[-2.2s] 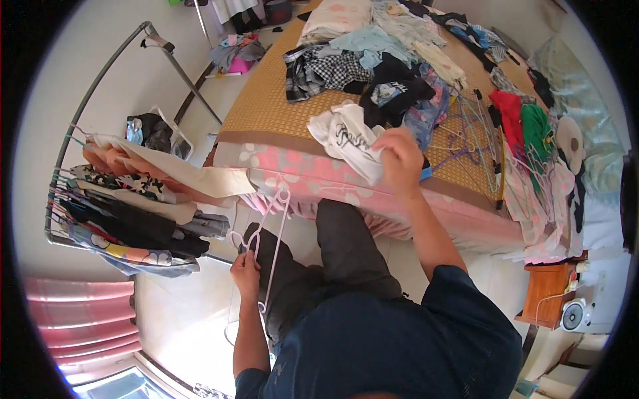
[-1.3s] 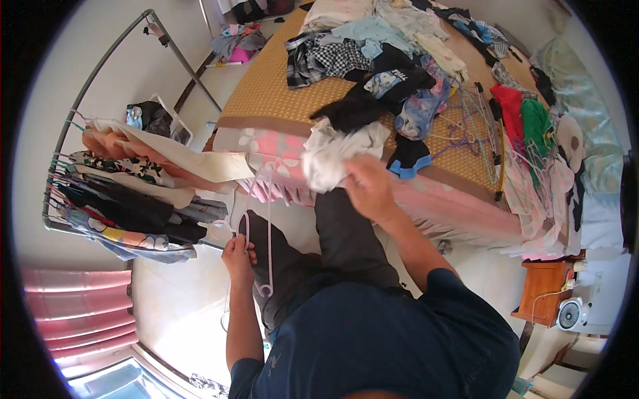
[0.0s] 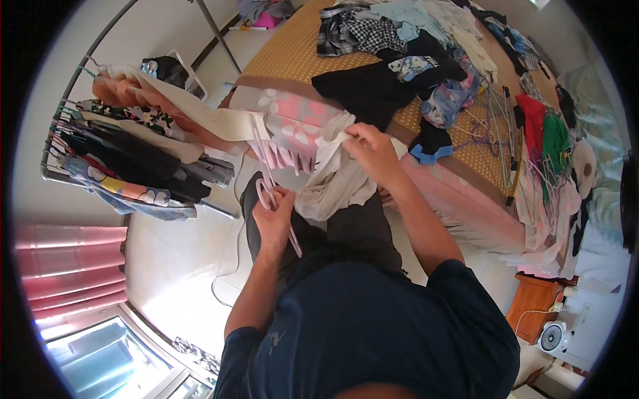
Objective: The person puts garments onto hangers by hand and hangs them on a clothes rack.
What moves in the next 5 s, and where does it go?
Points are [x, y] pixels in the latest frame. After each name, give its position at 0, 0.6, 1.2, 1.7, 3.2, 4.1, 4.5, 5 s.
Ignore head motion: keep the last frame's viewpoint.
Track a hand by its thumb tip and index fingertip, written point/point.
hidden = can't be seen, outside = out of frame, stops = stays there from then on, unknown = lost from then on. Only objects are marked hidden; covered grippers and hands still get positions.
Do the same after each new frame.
white T-shirt with black lettering: [337, 175] [330, 195] [290, 100] [270, 31] [337, 202] [316, 210] [328, 229] [324, 221]
pink plastic hanger: [274, 192] [264, 156] [120, 102] [62, 63] [290, 200] [335, 221] [334, 218] [303, 199]
left hand: [294, 196]/[287, 203] [280, 199]/[266, 202] [134, 102]/[114, 133] unknown
right hand: [345, 148]/[345, 138] [350, 219]/[362, 205] [447, 40]/[439, 42] unknown

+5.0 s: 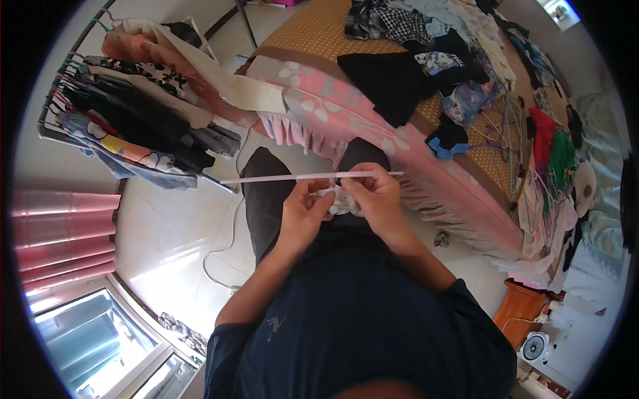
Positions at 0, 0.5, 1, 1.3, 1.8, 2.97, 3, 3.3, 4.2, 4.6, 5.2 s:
white T-shirt with black lettering: [339, 201] [342, 206] [334, 202] [336, 196] [266, 91] [304, 138] [303, 138] [303, 124] [297, 110] [318, 116] [290, 113]
pink plastic hanger: [319, 177] [324, 179] [352, 169] [362, 172] [398, 133] [339, 157] [338, 158] [343, 154] [333, 138] [321, 123] [302, 125]
left hand: [331, 196]/[329, 183] [332, 206]/[336, 202] [289, 193]/[286, 186] [285, 177]/[286, 172] [217, 67]/[222, 51] [256, 103]/[249, 93] [249, 101]/[244, 88] [256, 110]/[259, 96] [271, 69]/[263, 55] [309, 75]/[305, 83] [273, 39]/[271, 54]
right hand: [348, 181]/[350, 172] [346, 184]/[348, 177] [375, 177]/[378, 171] [386, 181]/[390, 174] [434, 161]/[436, 153] [372, 197]/[375, 195] [372, 198]/[374, 197] [375, 194]/[371, 194] [349, 194]/[357, 191] [327, 198]/[330, 177] [315, 211]/[307, 175]

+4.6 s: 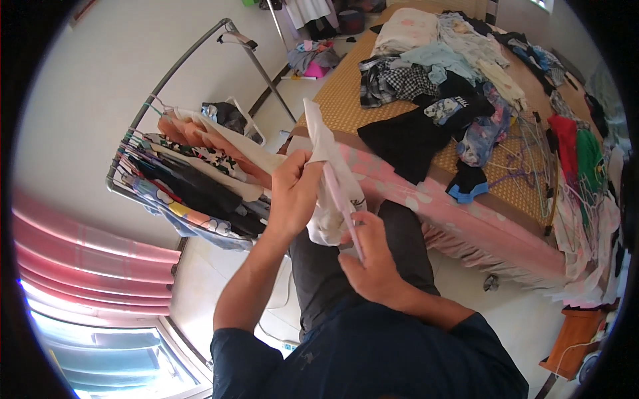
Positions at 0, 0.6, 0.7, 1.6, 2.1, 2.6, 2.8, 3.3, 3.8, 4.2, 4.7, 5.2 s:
white T-shirt with black lettering: [332, 190] [311, 190] [302, 188] [281, 174] [366, 138] [424, 186] [428, 187] [428, 184] [440, 188] [425, 190] [428, 182] [423, 176]
pink plastic hanger: [337, 195] [322, 197] [314, 195] [341, 232] [419, 171] [452, 190] [460, 197] [495, 175] [500, 222] [454, 210] [522, 201] [473, 224]
left hand: [318, 159]/[319, 165] [288, 135]/[290, 146] [273, 125]/[276, 139] [280, 127]/[278, 126] [454, 70]/[451, 56] [392, 155]/[391, 153] [396, 164]/[390, 157] [383, 144]/[389, 146] [405, 160]/[410, 159] [386, 156]/[396, 157] [382, 152]/[398, 150] [384, 126]/[399, 120]
right hand: [349, 254]/[348, 237] [340, 265]/[330, 237] [345, 268]/[332, 242] [416, 226]/[393, 223] [480, 191]/[466, 180] [485, 221]/[477, 210] [493, 226]/[485, 215] [488, 221]/[481, 212] [498, 245]/[492, 238] [469, 253]/[461, 247] [498, 244]/[494, 236] [459, 266]/[453, 260]

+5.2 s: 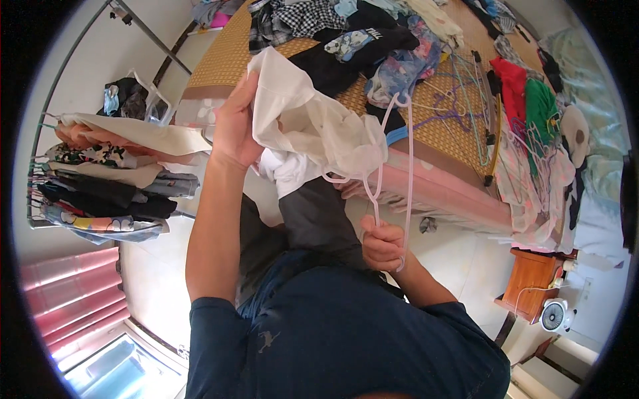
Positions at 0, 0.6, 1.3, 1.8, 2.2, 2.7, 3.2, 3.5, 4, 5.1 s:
white T-shirt with black lettering: [312, 128] [306, 127] [311, 134] [292, 139] [305, 143] [310, 150] [300, 151] [296, 152] [299, 151] [278, 164]
pink plastic hanger: [387, 180] [380, 157] [355, 158] [306, 154] [286, 164] [261, 130] [250, 132] [247, 133] [248, 153] [239, 157]
left hand: [251, 74]/[274, 63] [249, 82]/[270, 71] [268, 95]/[282, 83] [233, 127]/[219, 105] [269, 163]/[273, 143] [238, 145]/[235, 138] [231, 153]/[228, 146] [232, 157]/[229, 148] [235, 165]/[233, 155] [234, 164]/[235, 152]
right hand: [374, 229]/[363, 227] [363, 235]/[352, 241] [400, 186]/[392, 168] [348, 179]/[340, 165] [337, 186]/[327, 168] [330, 188]/[344, 175] [322, 177]/[334, 165] [316, 176]/[323, 168] [348, 149]/[347, 148] [273, 101]/[270, 94]

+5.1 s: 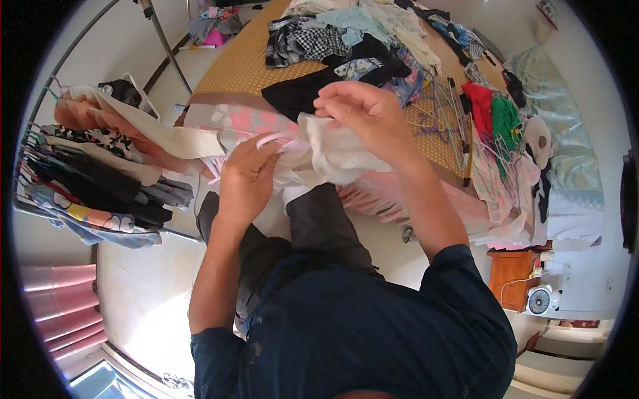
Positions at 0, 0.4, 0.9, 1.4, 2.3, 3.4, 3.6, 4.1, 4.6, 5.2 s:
white T-shirt with black lettering: [324, 155] [274, 120] [221, 118] [211, 136] [249, 145] [243, 150] [239, 158] [240, 168] [234, 138] [242, 132]
pink plastic hanger: [282, 150] [219, 80] [151, 82] [144, 120] [170, 129] [181, 141] [177, 143] [217, 114] [263, 57] [263, 66]
left hand: [274, 156]/[279, 145] [199, 89]/[200, 72] [129, 97]/[133, 81] [127, 135]/[128, 122] [149, 140]/[146, 132] [171, 154]/[172, 145] [164, 155]/[166, 145] [190, 127]/[195, 111] [132, 106]/[126, 102] [149, 95]/[152, 93]
right hand: [333, 101]/[327, 95] [375, 85]/[378, 65] [254, 136]/[254, 127] [276, 103]/[252, 78] [326, 66]/[298, 44] [294, 101]/[291, 57] [307, 109]/[300, 78] [308, 102]/[306, 79] [336, 80]/[333, 75] [332, 89]/[330, 82]

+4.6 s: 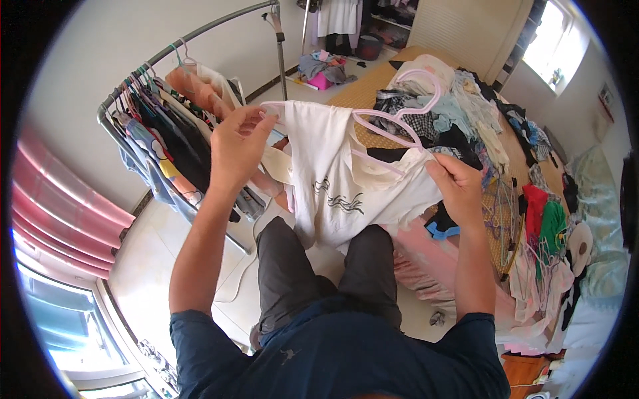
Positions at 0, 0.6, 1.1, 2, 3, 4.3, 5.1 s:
white T-shirt with black lettering: [344, 182] [351, 179] [347, 186] [327, 185] [337, 177] [330, 171] [344, 182]
pink plastic hanger: [384, 130] [382, 136] [375, 136] [363, 124] [309, 101] [331, 104] [336, 108]
left hand: [270, 117]/[262, 110] [286, 117]/[285, 115] [288, 112]/[283, 110] [248, 112]/[239, 91] [293, 91]/[295, 86] [241, 70]/[244, 78] [270, 101]/[261, 104]
right hand: [429, 165]/[427, 160] [424, 170]/[424, 165] [420, 172]/[418, 166] [413, 161]/[408, 161] [431, 138]/[431, 128] [434, 158]/[431, 152] [430, 165]/[431, 158]

